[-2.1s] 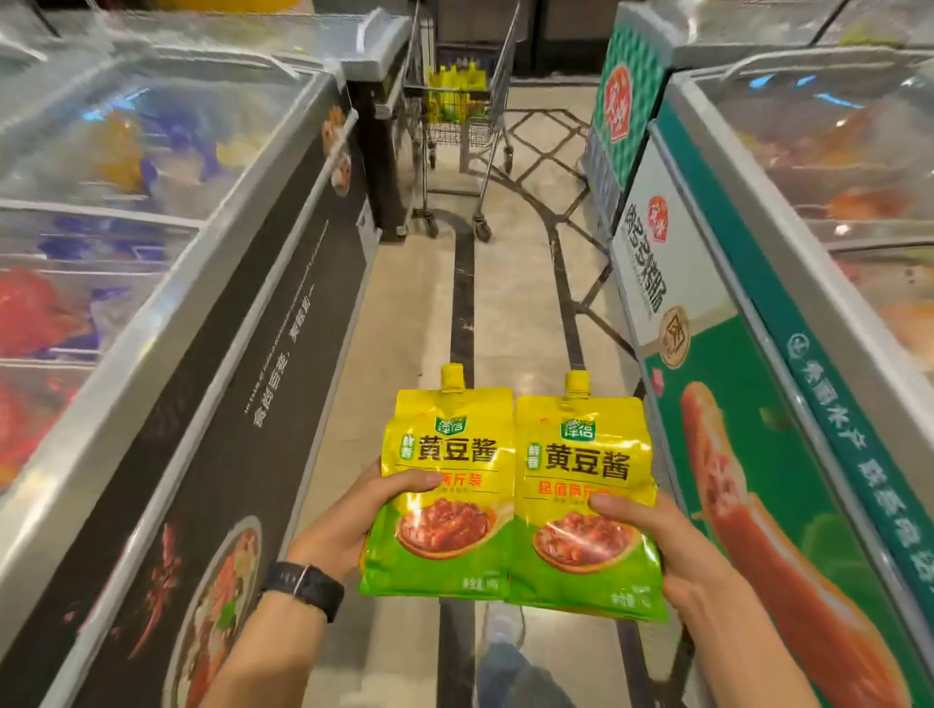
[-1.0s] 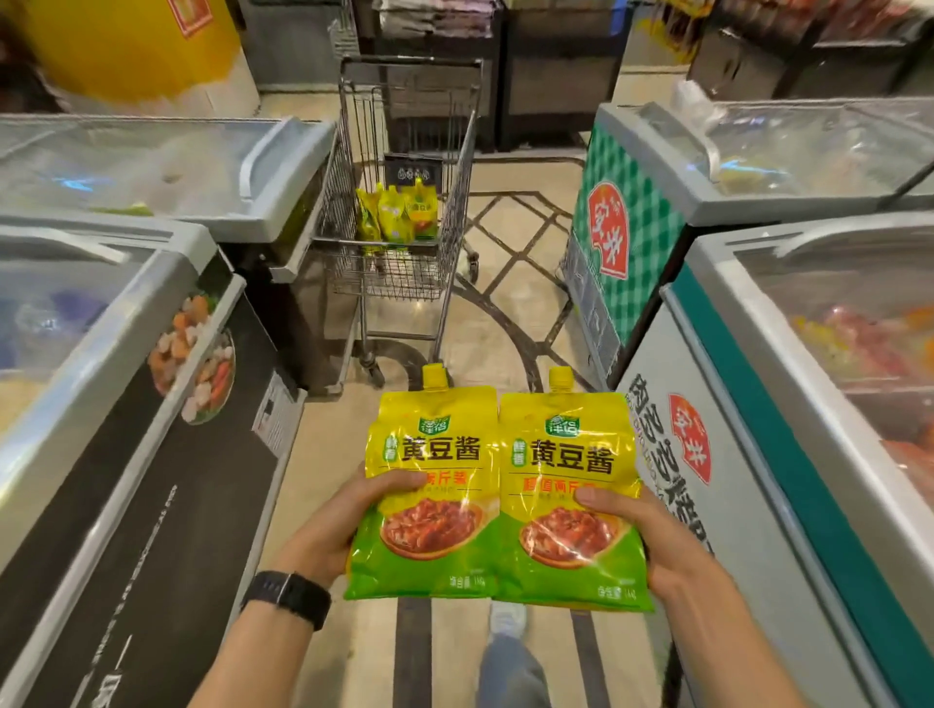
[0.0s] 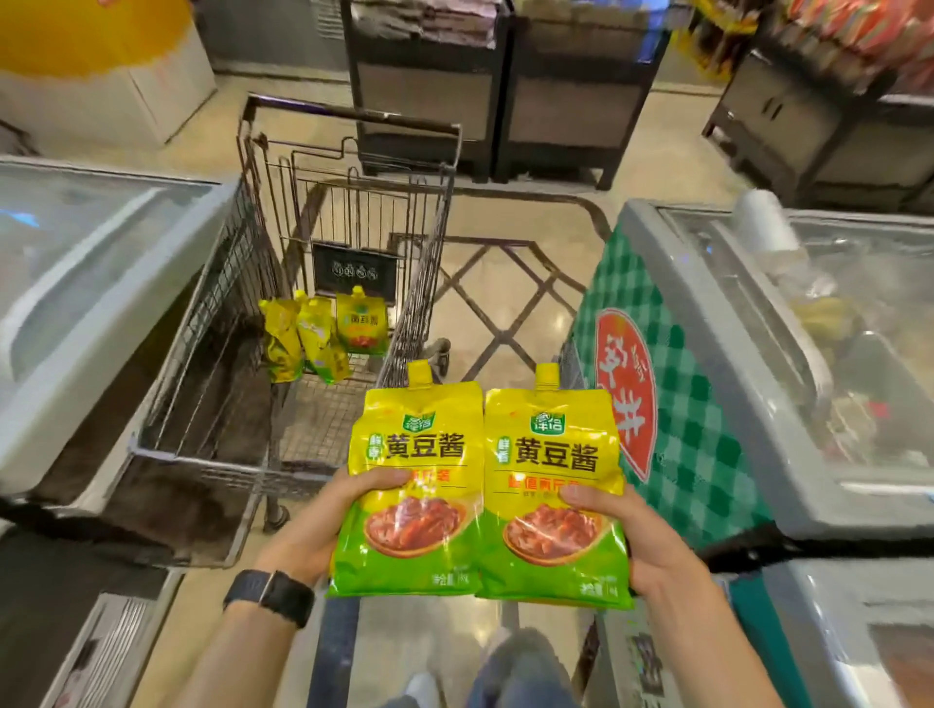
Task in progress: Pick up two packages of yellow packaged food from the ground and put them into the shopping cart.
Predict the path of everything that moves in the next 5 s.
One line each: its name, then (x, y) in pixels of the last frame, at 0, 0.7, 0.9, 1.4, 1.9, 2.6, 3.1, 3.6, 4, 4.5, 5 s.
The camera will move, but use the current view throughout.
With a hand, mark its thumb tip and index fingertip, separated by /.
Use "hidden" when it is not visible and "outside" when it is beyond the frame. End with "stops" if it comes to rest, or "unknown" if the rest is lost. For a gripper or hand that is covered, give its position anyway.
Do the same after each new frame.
yellow soybean paste pouch: (412, 489) (354, 293) (317, 290) (308, 347) (327, 351) (354, 353) (354, 353) hidden hidden hidden hidden
yellow soybean paste pouch: (553, 493) (428, 232) (385, 212) (344, 290) (351, 324) (367, 304) hidden hidden hidden hidden hidden
left hand: (420, 490)/(428, 463) (360, 284)/(340, 289) (324, 287)/(289, 292) (320, 346)/(288, 359) (321, 354)/(319, 360) (349, 329)/(336, 354) (366, 408)/(364, 468) outside outside unknown
right hand: (558, 517)/(545, 467) (431, 236)/(424, 237) (388, 225)/(385, 207) (344, 298)/(342, 286) (345, 331)/(345, 319) (353, 300)/(338, 295) (240, 299)/(154, 291) (468, 434)/(389, 505) (494, 567)/outside unknown

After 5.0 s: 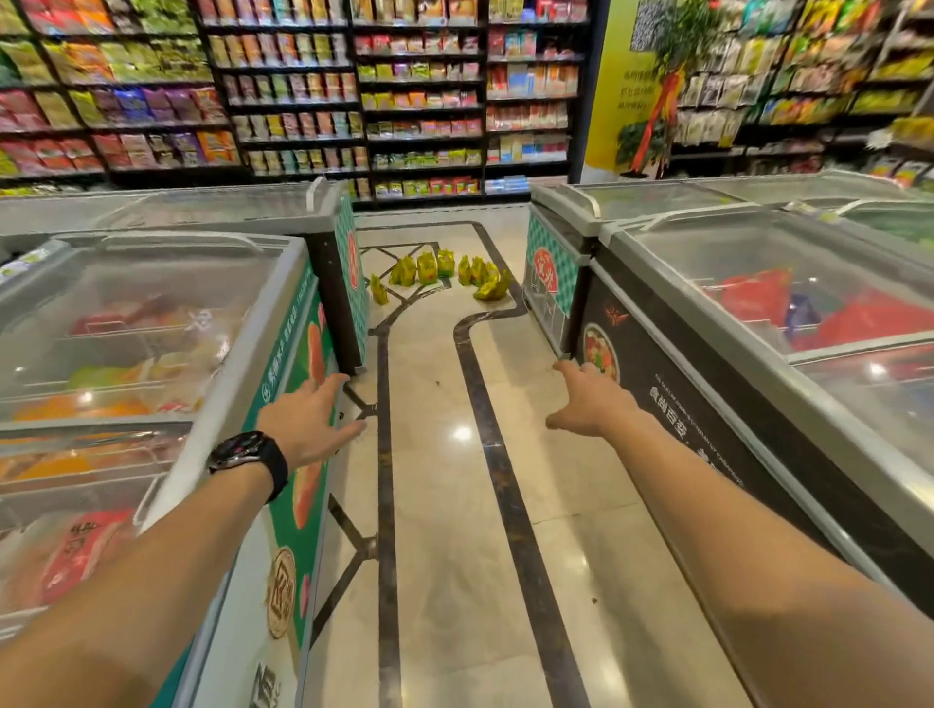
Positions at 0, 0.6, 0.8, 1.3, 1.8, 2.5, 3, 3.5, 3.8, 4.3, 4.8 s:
yellow soybean paste pouch: (487, 290) (487, 290) (487, 290) (487, 290) (487, 290) (487, 290) (487, 290) (487, 290) (490, 291) (488, 293) (482, 273)
left hand: (369, 417)/(345, 368) (398, 277)/(383, 257) (409, 250)/(393, 234) (415, 214)/(405, 204) (425, 194)/(418, 190) (449, 192)/(447, 191) (473, 210)/(474, 211) (490, 264)/(493, 266) (487, 288)/(497, 284) (486, 286)/(489, 290) (479, 264)/(481, 273)
right hand: (544, 420)/(556, 361) (501, 277)/(512, 252) (498, 250)/(507, 229) (476, 216)/(484, 202) (473, 199)/(483, 191) (481, 194)/(491, 193) (493, 216)/(505, 220) (499, 273)/(507, 277) (500, 286)/(502, 289) (503, 286)/(511, 289) (500, 272)/(504, 279)

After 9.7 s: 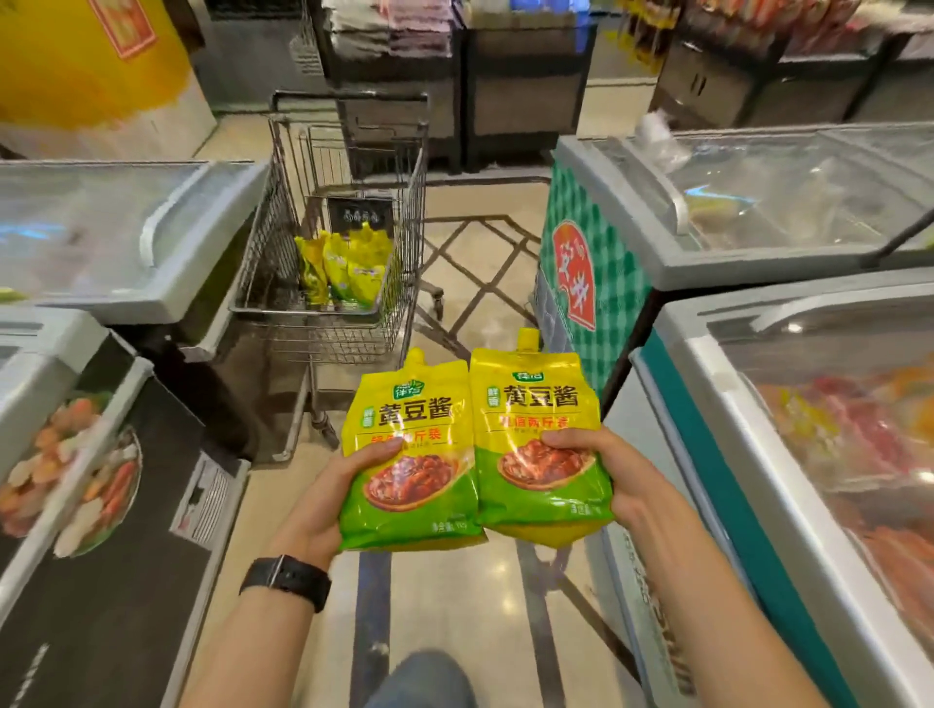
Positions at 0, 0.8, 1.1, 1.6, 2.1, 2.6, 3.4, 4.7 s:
yellow soybean paste pouch: (410, 455) (422, 219) (396, 184) (318, 192) (324, 252) (333, 253) (351, 200) hidden
yellow soybean paste pouch: (537, 442) (489, 186) (448, 145) (371, 140) (365, 215) (360, 222) (389, 179) hidden
left hand: (416, 450)/(422, 433) (418, 204)/(425, 206) (396, 176)/(394, 190) (316, 222)/(314, 215) (334, 276)/(322, 282) (332, 281)/(333, 283) (325, 223)/(306, 246) (628, 170)/(677, 158)
right hand: (533, 451)/(523, 429) (489, 190)/(488, 189) (450, 157)/(441, 164) (375, 157)/(376, 155) (376, 224)/(372, 218) (376, 220)/(372, 224) (304, 188)/(267, 181) (499, 148)/(481, 128)

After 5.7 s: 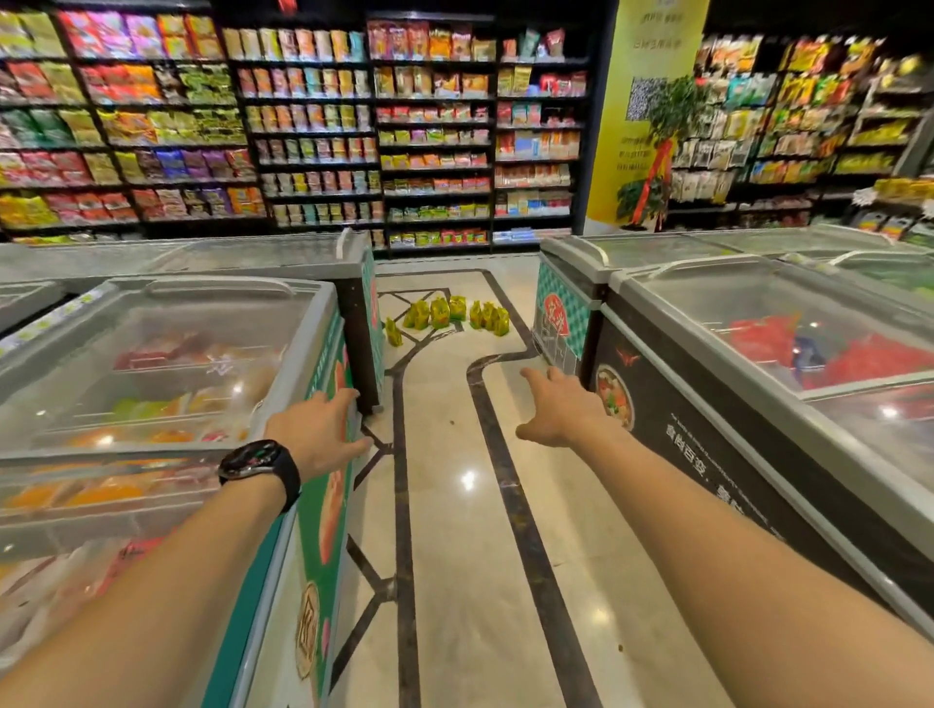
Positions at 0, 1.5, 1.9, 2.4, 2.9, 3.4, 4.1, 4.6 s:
yellow soybean paste pouch: (393, 333) (393, 333) (393, 333) (393, 333) (393, 333) (393, 333) (390, 331) (414, 327)
left hand: (378, 435)/(357, 386) (422, 254)/(412, 246) (418, 247)/(408, 241) (411, 247)/(402, 245) (409, 252)/(400, 255) (408, 300)/(398, 306) (398, 330)/(390, 331) (417, 324)/(410, 325)
right hand: (516, 431)/(525, 372) (462, 249)/(468, 236) (455, 243)/(460, 235) (443, 241)/(446, 235) (438, 245)/(441, 242) (439, 290)/(441, 288) (438, 312)/(442, 311) (432, 315)/(433, 312)

